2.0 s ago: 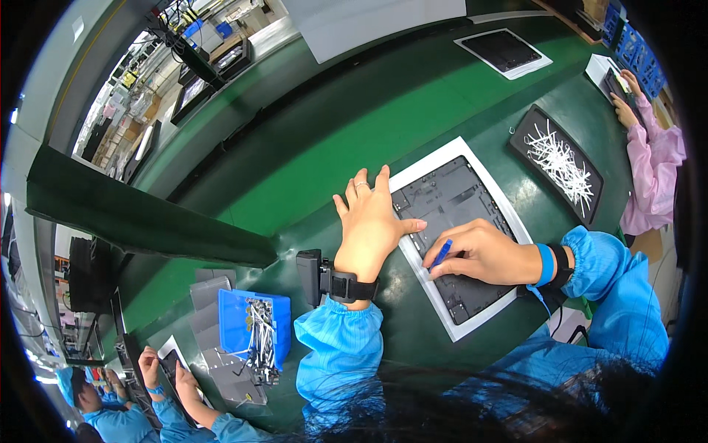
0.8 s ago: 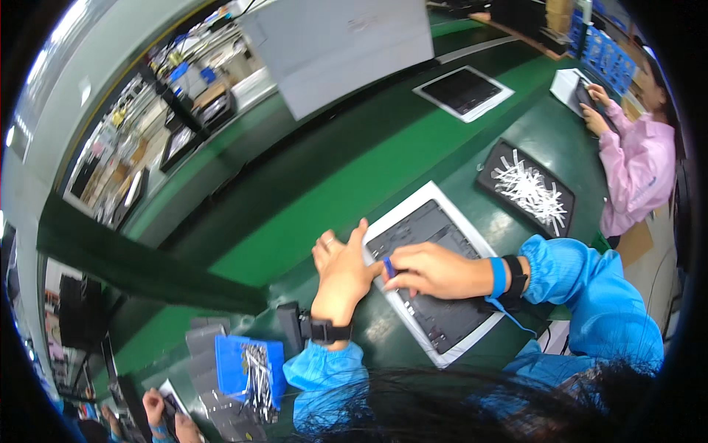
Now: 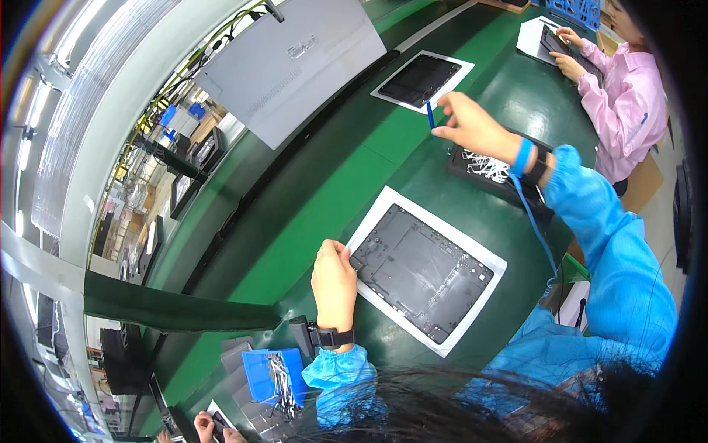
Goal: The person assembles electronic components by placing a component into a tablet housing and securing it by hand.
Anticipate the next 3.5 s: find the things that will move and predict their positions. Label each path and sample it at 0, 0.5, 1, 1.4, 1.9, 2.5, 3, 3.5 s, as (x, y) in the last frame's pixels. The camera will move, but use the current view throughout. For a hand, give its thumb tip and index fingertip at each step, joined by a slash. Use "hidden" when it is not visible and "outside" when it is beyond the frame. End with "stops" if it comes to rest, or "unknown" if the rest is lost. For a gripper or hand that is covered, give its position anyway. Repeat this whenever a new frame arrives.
black tablet housing with white sheet: (420, 272) (410, 297) (426, 286) (437, 295) stops
flex cable with small gold board: hidden hidden hidden hidden (282, 381) (288, 390) (368, 312) (389, 312)
flex cable with small gold board: hidden hidden hidden hidden hidden hidden (367, 325) (335, 277)
left hand: (345, 252)/(339, 254) (351, 340)/(333, 337) (499, 333)/(483, 311) (297, 377)/(284, 370) (278, 378)/(276, 381) (278, 383)/(278, 382) (371, 330)/(369, 327) (349, 306)/(350, 278)
right hand: (436, 132)/(440, 112) (479, 280)/(498, 280) (446, 240)/(449, 235) (451, 241)/(449, 231) (443, 229)/(436, 217) (427, 292)/(421, 286) (369, 308)/(368, 315) (391, 308)/(398, 309)

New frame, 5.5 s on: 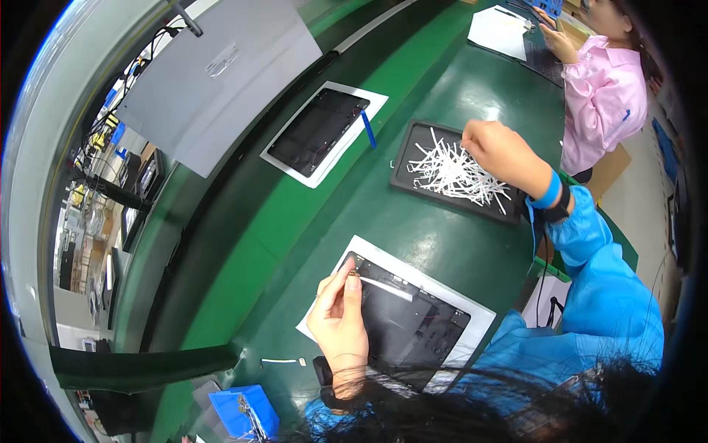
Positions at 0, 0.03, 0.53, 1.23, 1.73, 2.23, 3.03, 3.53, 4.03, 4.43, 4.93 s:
flex cable with small gold board: (384, 287) (382, 279) (397, 287) (361, 312) (342, 326) (347, 326) (351, 310) (359, 311) (361, 306) stops
left hand: (356, 279)/(350, 261) (356, 279)/(348, 262) (396, 296)/(389, 279) (342, 335)/(346, 323) (317, 344)/(305, 323) (357, 360)/(351, 330) (355, 362)/(348, 331) (391, 339)/(359, 316) (395, 335)/(364, 317) (399, 339)/(365, 315) (395, 332)/(363, 311)
right hand: (470, 144)/(472, 140) (473, 138)/(473, 133) (414, 292)/(414, 281) (429, 201)/(434, 192) (338, 323)/(351, 315) (348, 320)/(355, 307) (369, 288)/(384, 285) (373, 286)/(381, 282) (377, 288)/(381, 280) stops

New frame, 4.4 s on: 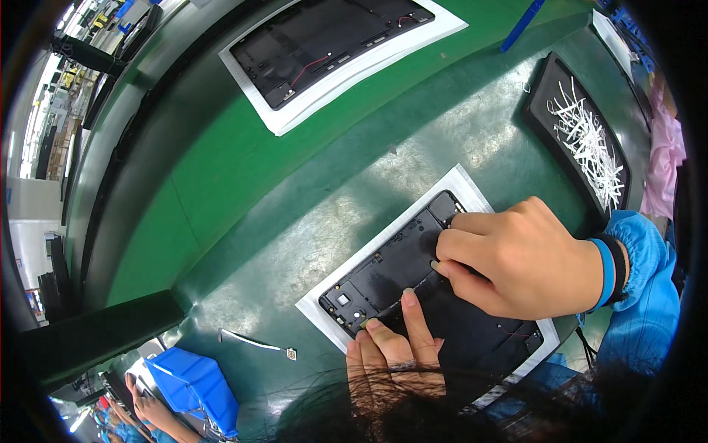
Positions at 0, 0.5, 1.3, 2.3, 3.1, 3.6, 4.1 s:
black tablet housing with white sheet: (434, 301) (434, 301) (434, 301) (438, 289) (445, 249) (340, 92) (312, 64)
black tablet housing with white sheet: (326, 41) (326, 41) (326, 41) (245, 37) outside (364, 415) (469, 431)
left hand: (437, 336)/(410, 296) (437, 326)/(409, 289) (371, 235)/(343, 227) (179, 128)/(168, 136) (118, 403)/(99, 339) (210, 357)/(205, 317) (327, 348)/(325, 313)
right hand: (455, 271)/(463, 259) (454, 272)/(464, 259) (488, 364)/(496, 331) (495, 237)/(512, 214) (425, 176)/(432, 158) (344, 42)/(368, 22) (303, 5)/outside

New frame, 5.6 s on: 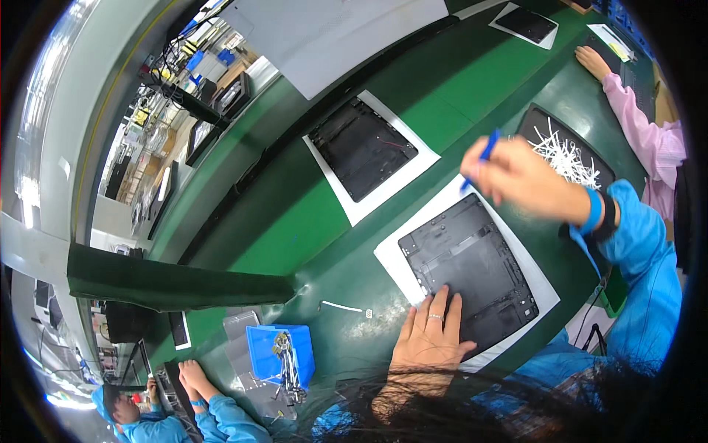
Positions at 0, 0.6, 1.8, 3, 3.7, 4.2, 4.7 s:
blue plastic pry tool: (481, 161) (414, 226) (435, 316) (555, 217) (484, 118) stops
black tablet housing with white sheet: (469, 275) (457, 283) (457, 283) (464, 270) (463, 275) (463, 280) (423, 290)
left hand: (466, 343)/(452, 296) (436, 309)/(433, 276) (421, 290)/(415, 260) (505, 348)/(499, 297) (494, 316)/(478, 289) (391, 242)/(379, 245) (335, 301)/(329, 298)
right hand: (469, 169)/(468, 178) (405, 246)/(407, 241) (430, 327)/(432, 317) (518, 258)/(518, 252) (473, 133)/(478, 130) (526, 251)/(545, 248) (495, 380)/(482, 386)

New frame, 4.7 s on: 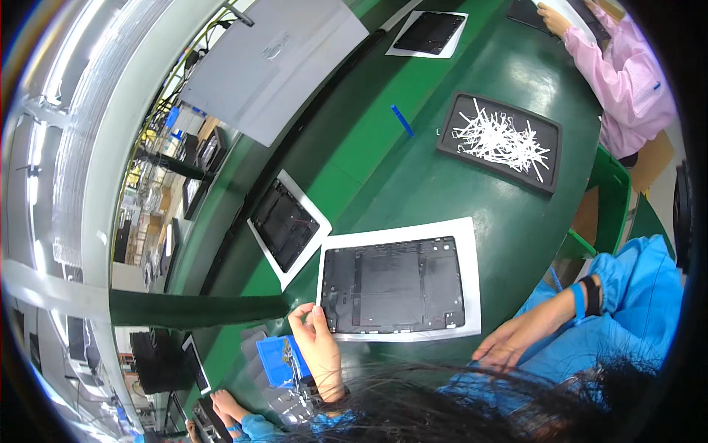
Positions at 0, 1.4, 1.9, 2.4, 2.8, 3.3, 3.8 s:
black tablet housing with white sheet: (393, 286) (415, 261) (411, 259) stops
flex cable with small gold board: hidden (334, 319) (355, 320) (377, 293) (382, 266) (395, 262) (394, 261)
left hand: (318, 310)/(314, 309) (346, 323)/(335, 310) (361, 323)/(352, 317) (378, 297)/(373, 285) (384, 273)/(370, 260) (398, 275)/(384, 255) (392, 273)/(375, 254)
right hand: (477, 353)/(474, 361) (419, 268)/(405, 251) (418, 312)/(411, 302) (401, 300)/(397, 296) (402, 266)/(396, 264) (403, 269)/(399, 261) (406, 264)/(396, 258)

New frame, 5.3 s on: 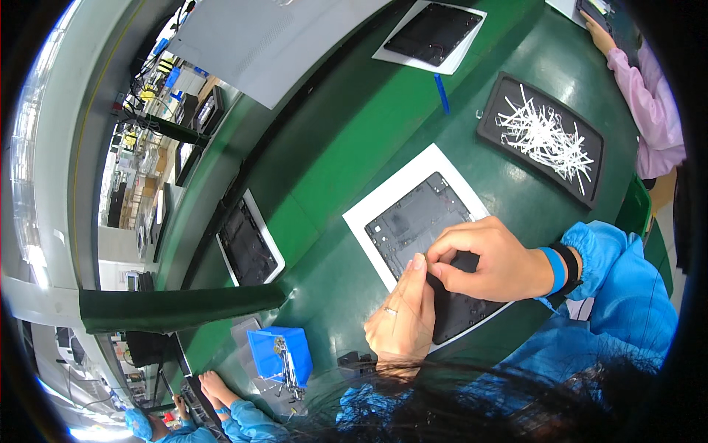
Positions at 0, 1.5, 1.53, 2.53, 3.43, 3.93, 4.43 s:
flex cable with small gold board: (426, 264) (427, 265) (427, 265) (453, 247) (456, 235) (418, 228) (408, 243)
left hand: (415, 280)/(416, 259) (423, 278)/(420, 263) (423, 278)/(420, 263) (420, 233)/(410, 215) (443, 248)/(434, 234) (396, 246)/(390, 233) (399, 256)/(398, 248)
right hand: (437, 274)/(432, 262) (442, 270)/(438, 265) (442, 270)/(439, 265) (562, 110)/(568, 104) (473, 246)/(472, 233) (559, 121)/(548, 114) (414, 242)/(417, 241)

